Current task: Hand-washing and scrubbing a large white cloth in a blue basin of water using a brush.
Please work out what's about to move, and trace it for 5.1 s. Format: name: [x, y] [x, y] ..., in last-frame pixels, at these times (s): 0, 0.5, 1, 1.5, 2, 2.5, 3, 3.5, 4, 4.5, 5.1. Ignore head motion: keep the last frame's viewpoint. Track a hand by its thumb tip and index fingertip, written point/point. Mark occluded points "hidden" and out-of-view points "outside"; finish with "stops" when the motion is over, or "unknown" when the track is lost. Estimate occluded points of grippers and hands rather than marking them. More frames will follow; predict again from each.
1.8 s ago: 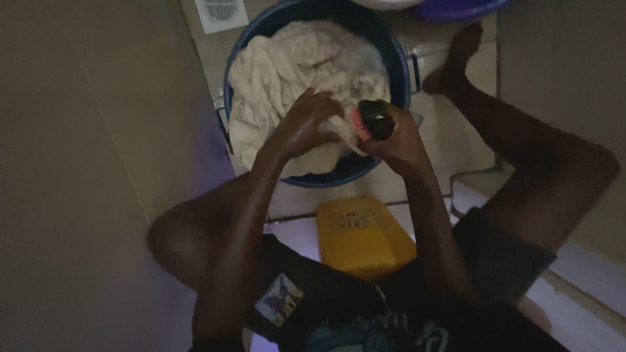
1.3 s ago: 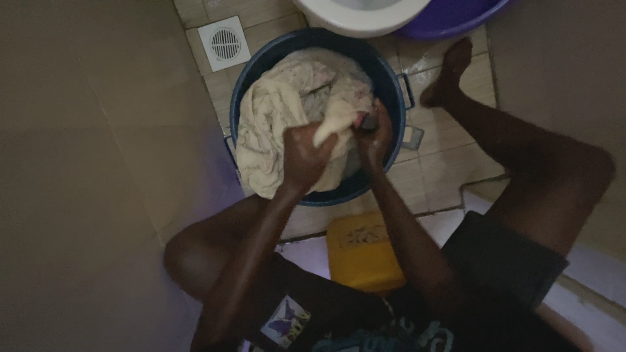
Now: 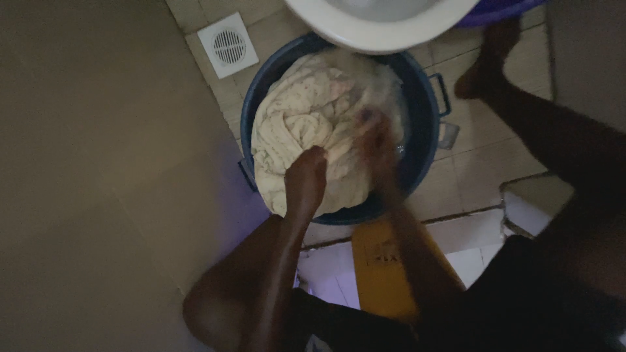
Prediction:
large white patterned cloth: [315, 132] [313, 147] [319, 150] [326, 148] [317, 149] [330, 143] [322, 179] [322, 143] [311, 142] [321, 135] [324, 152]
black scrub brush with red bristles: [368, 119] [365, 127] [368, 119] [322, 167] [390, 110] [389, 102] [369, 110] [380, 91] [357, 110] [303, 149] [342, 94]
left hand: [322, 155]/[327, 157] [306, 167]/[313, 169] [300, 161]/[307, 162] [281, 164]/[289, 168] [203, 172]/[207, 176] [318, 153]/[313, 142] [312, 185]/[305, 167] [284, 164]/[285, 155] [291, 147]/[303, 157] [271, 150]/[290, 159] [278, 146]/[296, 158]
right hand: [341, 155]/[335, 146] [353, 128]/[365, 120] [362, 121]/[371, 115] [334, 158]/[347, 141] [380, 111]/[396, 99] [379, 113]/[385, 107] [344, 152]/[368, 98] [369, 97]/[375, 103] [353, 122]/[360, 104] [308, 142]/[315, 128] [330, 113]/[343, 96]

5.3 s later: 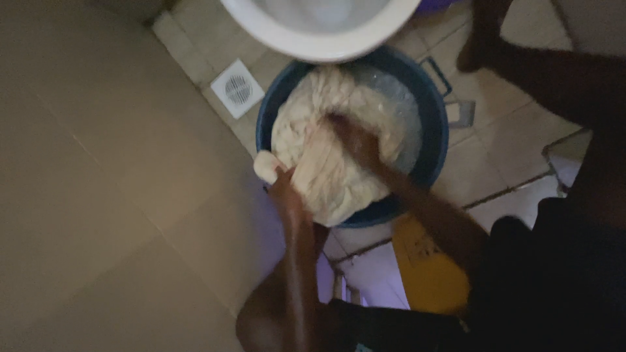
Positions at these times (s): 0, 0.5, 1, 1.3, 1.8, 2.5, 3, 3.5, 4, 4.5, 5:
large white patterned cloth: [328, 149] [331, 153] [333, 148] [342, 141] [335, 151] [349, 157] [332, 148] [330, 147] [329, 152] [315, 160] [307, 190]
black scrub brush with red bristles: [337, 124] [341, 92] [387, 97] [395, 111] [345, 111] [324, 154] [356, 137] [380, 124] [345, 155] [341, 121] [401, 98]
left hand: [287, 163]/[303, 169] [299, 156]/[316, 159] [281, 171]/[279, 171] [313, 151]/[304, 141] [321, 100]/[327, 102] [311, 179]/[321, 178] [303, 170]/[300, 182] [305, 151]/[312, 169] [301, 157]/[307, 170] [333, 212]/[333, 235] [260, 255]/[274, 272]
right hand: [331, 132]/[332, 120] [331, 100]/[342, 92] [381, 100]/[389, 91] [380, 120]/[391, 117] [345, 109]/[351, 101] [326, 156]/[333, 142] [388, 127]/[391, 120] [371, 131]/[380, 118] [337, 158]/[345, 147] [329, 132]/[334, 116] [374, 131]/[387, 104]

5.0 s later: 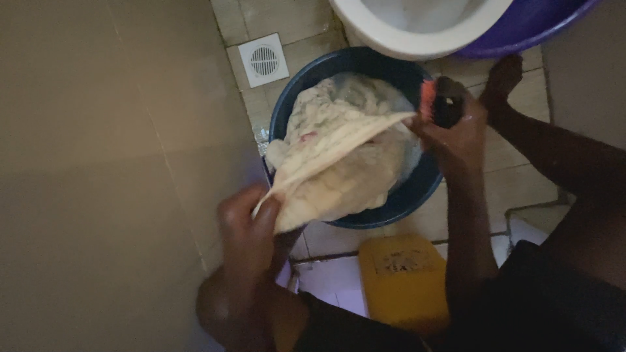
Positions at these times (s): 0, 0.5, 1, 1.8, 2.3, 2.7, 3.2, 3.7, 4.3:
large white patterned cloth: [333, 154] [343, 143] [331, 145] [338, 147] [336, 145] [337, 136] [332, 139] [327, 149] [293, 174]
black scrub brush with red bristles: [441, 104] [404, 121] [368, 137] [396, 122] [401, 134] [358, 130] [392, 103] [387, 131] [449, 133]
left hand: [272, 198]/[277, 221] [309, 154]/[303, 149] [319, 148]/[319, 152] [304, 142]/[302, 153] [326, 151]/[315, 151] [336, 156]/[335, 166] [352, 163]/[347, 168] [283, 165]/[283, 159] [156, 187]/[161, 180]
right hand: [406, 126]/[425, 107] [400, 122]/[395, 125] [376, 149]/[378, 156] [402, 113]/[397, 116] [389, 135]/[403, 123] [363, 133]/[376, 128] [383, 104]/[394, 106] [377, 116]/[378, 124] [428, 126]/[442, 101]

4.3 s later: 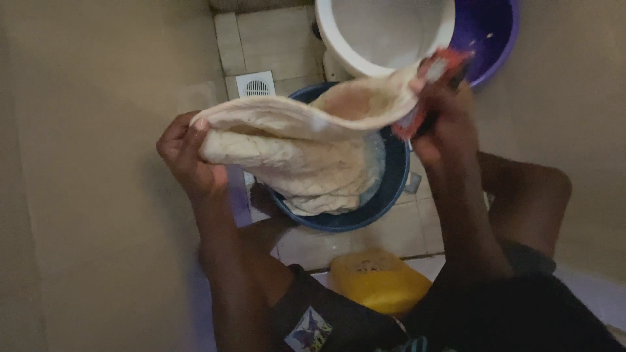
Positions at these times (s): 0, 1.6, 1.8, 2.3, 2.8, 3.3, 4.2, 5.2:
large white patterned cloth: [308, 142] [311, 157] [310, 154] [317, 155] [314, 149] stops
black scrub brush with red bristles: [430, 93] [361, 158] [349, 152] [381, 142] [357, 150] [353, 149] [352, 149] [339, 147]
flat grey soap tray: [412, 182] [412, 182] [412, 182] [412, 182] [404, 167] [395, 184] [395, 192] [410, 158]
left hand: [205, 126]/[206, 125] [331, 149]/[330, 154] [336, 149]/[335, 152] [303, 133]/[301, 129] [360, 132]/[362, 136] [356, 132]/[354, 136] [353, 130]/[353, 138] [341, 125]/[342, 131]
right hand: [419, 86]/[426, 73] [361, 167]/[363, 157] [344, 152]/[354, 152] [378, 131]/[379, 136] [427, 155]/[422, 156] [398, 168]/[411, 174] [403, 200]/[406, 204] [434, 166]/[429, 165]

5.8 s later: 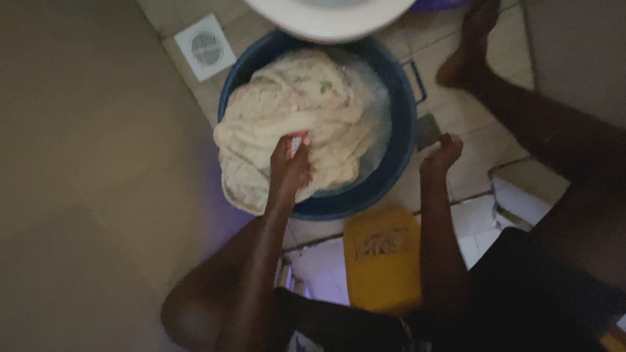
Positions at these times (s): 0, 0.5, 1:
black scrub brush with red bristles: [296, 147] [310, 152] [304, 146]
pale bar of soap: hidden [370, 120] [318, 153]
left hand: [309, 135]/[306, 134] [322, 144]/[320, 143] [307, 134]/[313, 133]
right hand: [436, 141]/[440, 133] [365, 125]/[377, 110] [302, 157]/[302, 139]

